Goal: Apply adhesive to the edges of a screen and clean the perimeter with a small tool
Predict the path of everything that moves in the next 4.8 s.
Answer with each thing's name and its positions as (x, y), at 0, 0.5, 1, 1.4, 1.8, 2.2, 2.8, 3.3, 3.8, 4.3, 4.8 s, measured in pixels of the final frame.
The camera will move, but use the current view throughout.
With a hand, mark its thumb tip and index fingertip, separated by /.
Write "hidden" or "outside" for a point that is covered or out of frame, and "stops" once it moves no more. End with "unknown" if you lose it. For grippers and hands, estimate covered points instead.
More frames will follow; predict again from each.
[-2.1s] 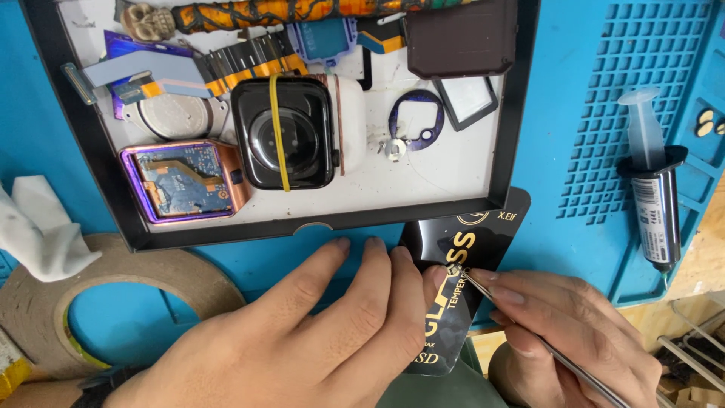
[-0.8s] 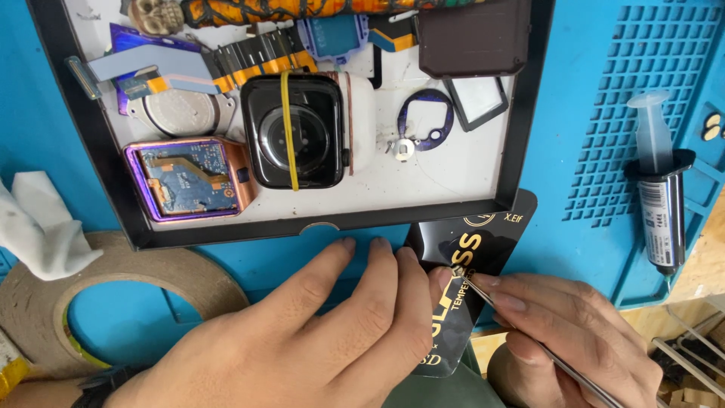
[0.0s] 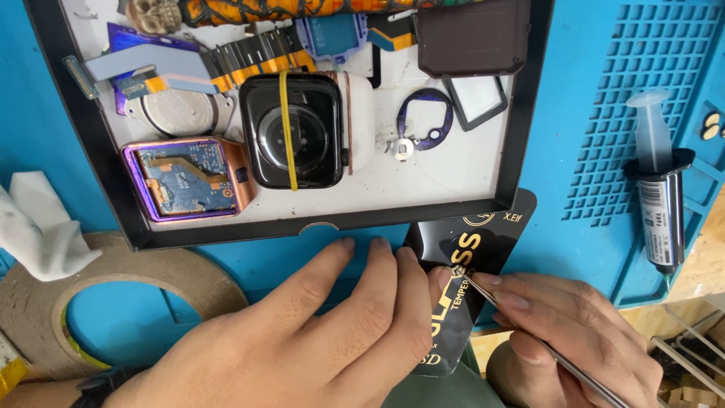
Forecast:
right hand: (516, 329)/(500, 296) (533, 339)/(516, 296) (523, 338)/(501, 299) (519, 336)/(500, 298) (529, 344)/(504, 301) (522, 345)/(499, 301) stops

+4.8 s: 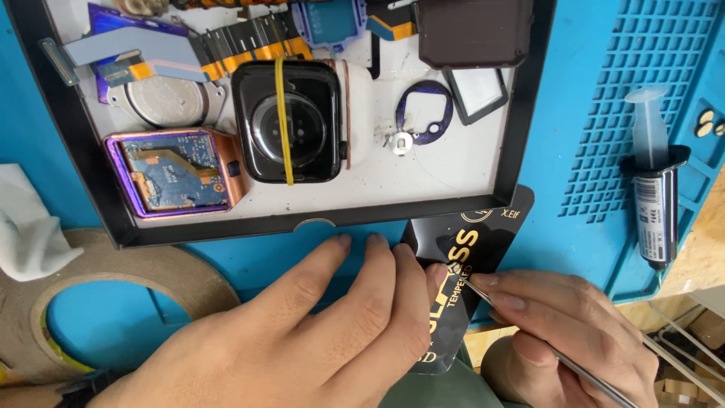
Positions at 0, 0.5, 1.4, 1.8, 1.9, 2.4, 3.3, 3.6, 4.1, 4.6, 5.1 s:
metal tweezers: (561, 357) (560, 356) (564, 358) (560, 358) (559, 357) (558, 356) (558, 357) (558, 356) (559, 357) (564, 359) outside
left hand: (409, 323)/(410, 269) (410, 324)/(413, 270) (411, 325)/(413, 272) (414, 321)/(409, 273) (416, 319)/(409, 274) (414, 320)/(410, 273) (411, 320)/(408, 271) (410, 320)/(410, 270) (414, 321)/(411, 272) (412, 329)/(413, 275) (441, 381)/(442, 340)
right hand: (522, 341)/(498, 299) (518, 338)/(496, 296) (522, 339)/(498, 298) (520, 340)/(496, 297) (520, 340)/(497, 298) (517, 337)/(493, 298) (516, 339)/(494, 299) (517, 340)/(495, 297) (516, 339)/(494, 297) (524, 346)/(502, 301) outside/(535, 356)

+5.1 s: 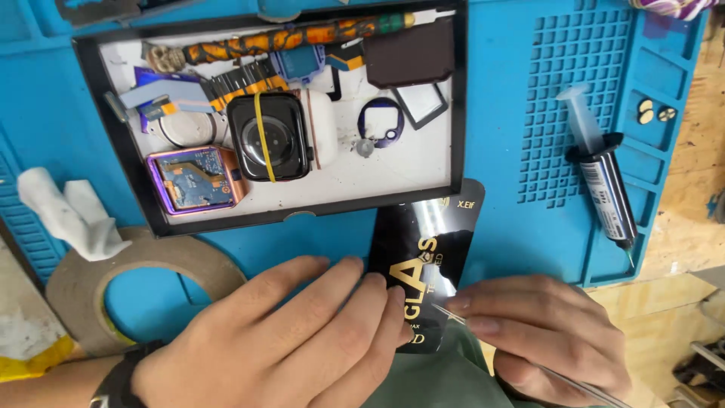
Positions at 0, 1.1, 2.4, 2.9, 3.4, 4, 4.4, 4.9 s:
metal tweezers: (546, 369) (522, 317) (492, 317) stops
left hand: (394, 332)/(398, 302) (372, 307)/(395, 259) (375, 285)/(378, 253) (378, 286)/(382, 253) stops
right hand: (516, 360)/(482, 318) (483, 298)/(497, 277) (457, 308)/(464, 282) (457, 305)/(465, 284) (460, 304)/(467, 284) (454, 307)/(462, 284) (456, 304)/(467, 282) (460, 304)/(469, 284)

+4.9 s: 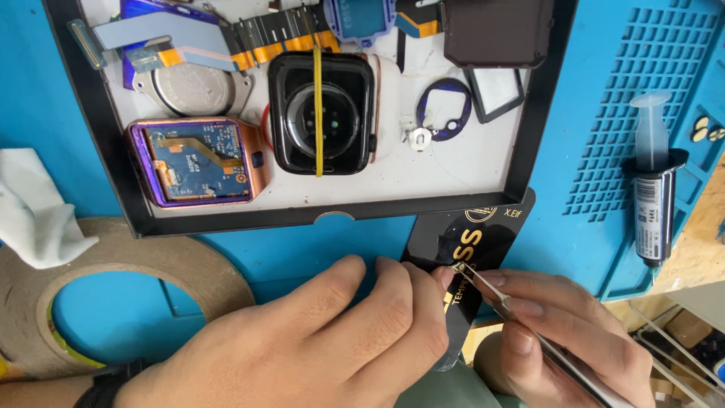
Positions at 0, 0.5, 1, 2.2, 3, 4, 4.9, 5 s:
metal tweezers: (553, 351) (553, 351) (555, 351) (562, 350) (560, 351) (700, 376) (688, 380) (688, 381)
left hand: (437, 320)/(434, 281) (436, 320)/(434, 280) (436, 322)/(432, 283) (435, 326)/(432, 282) (425, 319)/(424, 270) (446, 331)/(471, 301) (444, 312)/(468, 278) (441, 308)/(470, 275)
right hand: (514, 334)/(520, 309) (508, 332)/(518, 309) (511, 328)/(517, 308) (520, 310)/(521, 304) (520, 313)/(534, 300) (584, 306)/(580, 283) (560, 301)/(563, 283) (561, 302)/(561, 284)

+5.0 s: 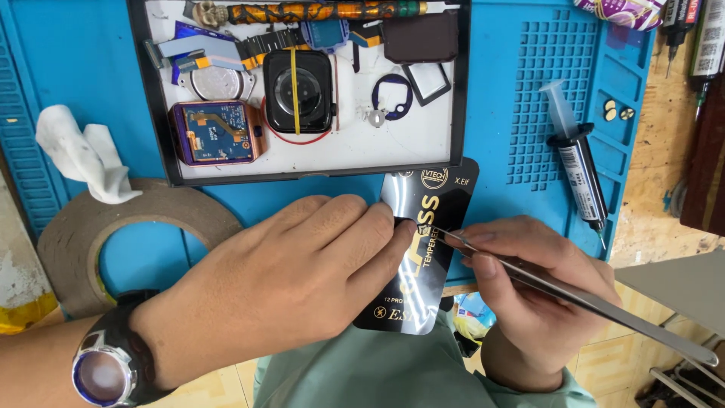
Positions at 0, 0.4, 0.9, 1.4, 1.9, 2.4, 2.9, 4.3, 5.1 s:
metal tweezers: (572, 294) (571, 293) (570, 294) (550, 285) (525, 282) (522, 283) (505, 280) stops
left hand: (383, 248)/(403, 223) (378, 246)/(390, 226) (384, 255)/(391, 233) (387, 251)/(392, 214) (388, 250)/(387, 213) stops
right hand: (479, 246)/(483, 236) (479, 246)/(481, 239) (478, 246)/(478, 238) (479, 252)/(490, 234) (467, 259)/(483, 239) (462, 259)/(478, 240) (452, 254)/(465, 242) stops

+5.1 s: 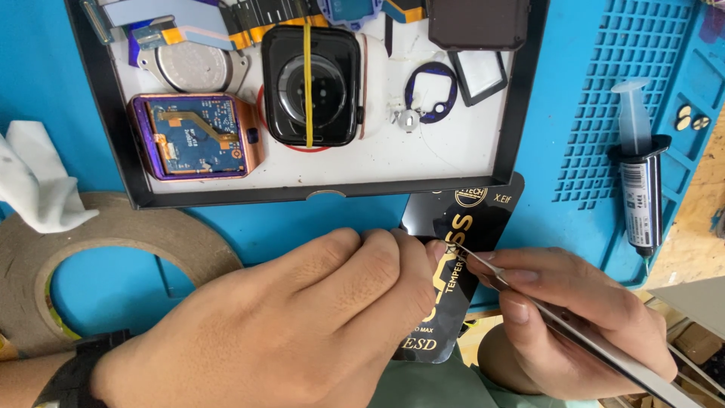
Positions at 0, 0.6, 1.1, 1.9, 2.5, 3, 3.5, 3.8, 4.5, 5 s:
metal tweezers: (573, 333) (571, 336) (571, 335) (575, 334) (588, 337) outside outside outside (556, 325) (563, 326)
left hand: (433, 296)/(433, 245) (430, 296)/(432, 246) (427, 300)/(433, 245) (426, 300)/(438, 247) (428, 298)/(437, 246) (491, 402)/(505, 326) outside (469, 307)/(503, 288) (435, 267)/(452, 236) (431, 268)/(456, 232)
right hand: (504, 293)/(523, 272) (501, 296)/(520, 277) (502, 290)/(521, 277) (508, 296)/(524, 276) (522, 296)/(534, 274) outside outside outside/(631, 392) (517, 303)/(524, 278) (518, 305)/(527, 277)

